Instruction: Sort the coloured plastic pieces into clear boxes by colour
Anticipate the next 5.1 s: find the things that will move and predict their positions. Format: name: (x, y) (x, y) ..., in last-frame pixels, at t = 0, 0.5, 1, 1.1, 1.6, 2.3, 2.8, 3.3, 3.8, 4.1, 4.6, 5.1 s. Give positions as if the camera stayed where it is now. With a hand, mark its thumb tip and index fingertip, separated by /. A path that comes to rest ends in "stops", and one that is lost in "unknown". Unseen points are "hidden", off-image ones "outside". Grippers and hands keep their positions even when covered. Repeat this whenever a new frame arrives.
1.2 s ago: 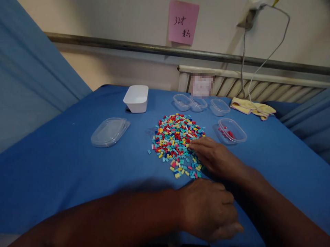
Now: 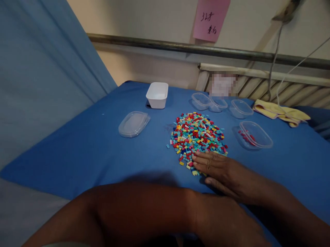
small red plastic piece: hidden hidden hidden (184, 163) (177, 160) (264, 122) (253, 129) hidden hidden hidden hidden hidden
small red plastic piece: hidden hidden hidden hidden (225, 146) (225, 146) (225, 146) (221, 146) (221, 147) (256, 128) hidden hidden
left hand: outside outside (259, 246)/(258, 243) outside/(258, 246) outside outside/(242, 246) outside/(236, 236) outside/(240, 239) outside/(238, 238) outside/(236, 237) outside/(240, 243) outside/(245, 246)
right hand: (207, 184)/(190, 168) (206, 170)/(193, 162) (186, 165)/(186, 169) (187, 166)/(186, 169) (181, 163)/(182, 169) (265, 125)/(259, 122) (258, 130)/(252, 129) (225, 146)/(220, 149) (225, 146)/(221, 148) (256, 129)/(254, 129) (205, 163)/(201, 165) (204, 164)/(201, 166)

